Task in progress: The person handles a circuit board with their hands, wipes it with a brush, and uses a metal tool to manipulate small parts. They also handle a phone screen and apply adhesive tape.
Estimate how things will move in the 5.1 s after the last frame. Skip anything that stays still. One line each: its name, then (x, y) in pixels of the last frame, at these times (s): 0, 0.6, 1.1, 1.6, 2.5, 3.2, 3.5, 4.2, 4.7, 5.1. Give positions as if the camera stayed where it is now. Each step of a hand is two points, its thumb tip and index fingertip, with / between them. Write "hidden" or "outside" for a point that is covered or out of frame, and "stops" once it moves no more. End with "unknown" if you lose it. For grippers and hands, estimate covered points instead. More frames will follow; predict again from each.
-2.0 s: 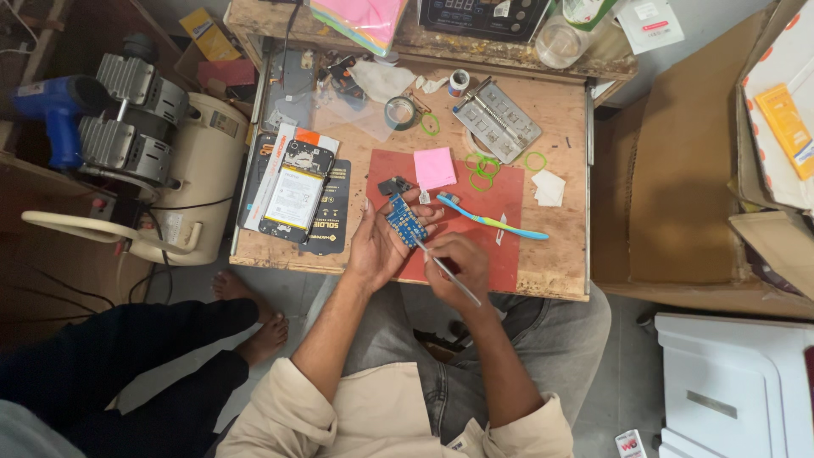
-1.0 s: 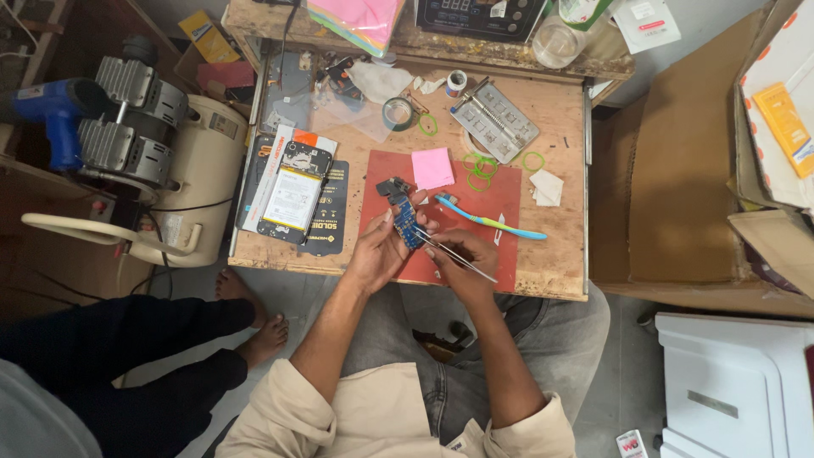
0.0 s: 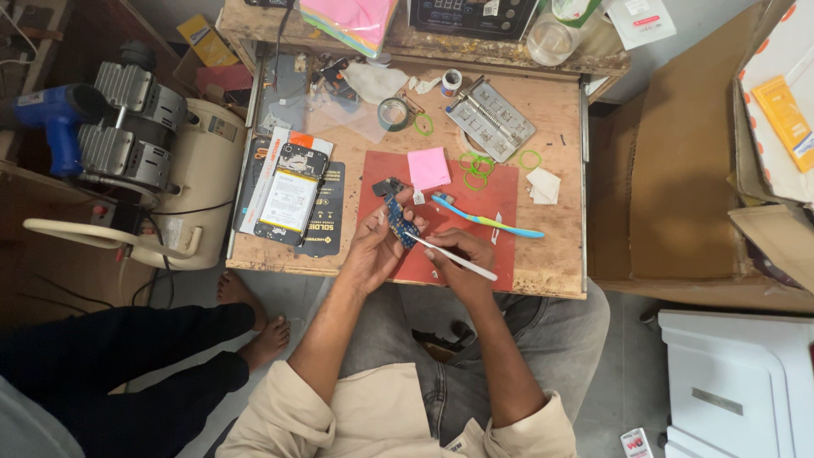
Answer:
metal tweezers: (453, 257) (466, 252) (468, 250) (459, 253) (461, 251) (454, 250) stops
left hand: (381, 216)/(408, 193) (397, 226)/(418, 204) (388, 215)/(418, 199) (383, 211)/(415, 198) (383, 212)/(417, 200) (373, 210)/(392, 189) stops

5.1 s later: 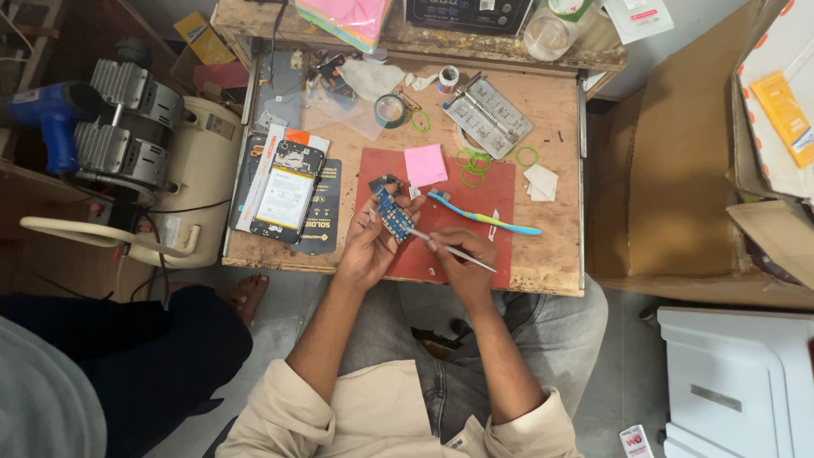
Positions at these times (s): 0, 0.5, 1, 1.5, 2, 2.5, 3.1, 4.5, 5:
small blue circuit board: (394, 218) (397, 219) (397, 219) (399, 219) (407, 224) (409, 226) (409, 226) (414, 231) (413, 232)
left hand: (375, 212)/(394, 188) (377, 213)/(397, 187) (378, 211)/(397, 187) (380, 213)/(401, 187) (389, 220)/(414, 196) (391, 222)/(416, 198) (390, 223)/(415, 199) (399, 230)/(422, 201) (400, 228)/(420, 203)

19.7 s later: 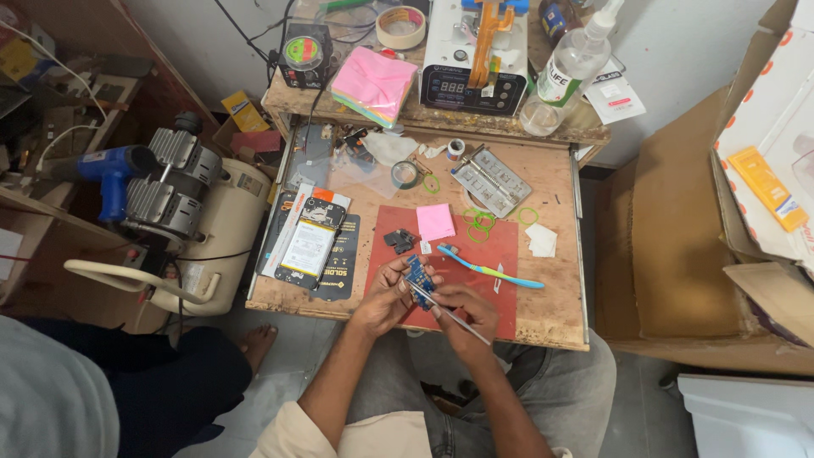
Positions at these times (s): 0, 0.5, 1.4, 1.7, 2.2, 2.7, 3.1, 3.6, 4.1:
small blue circuit board: (420, 282) (421, 284) (420, 281) (419, 280) (422, 275) (412, 275) (381, 240) stops
metal tweezers: (452, 314) (451, 316) (447, 316) (448, 316) (485, 295) (474, 289) (470, 287) stops
left hand: (406, 282)/(423, 259) (406, 282)/(424, 261) (406, 281)/(423, 260) (405, 282)/(423, 258) (406, 266)/(424, 251) (405, 255)/(418, 260) (372, 227)/(377, 214) (356, 214)/(325, 179) (459, 69)/(446, 30)
right hand: (436, 305)/(438, 295) (438, 307)/(439, 298) (435, 307)/(437, 296) (437, 308)/(438, 296) (469, 285)/(472, 274) (463, 281)/(461, 266) (457, 281)/(456, 267) stops

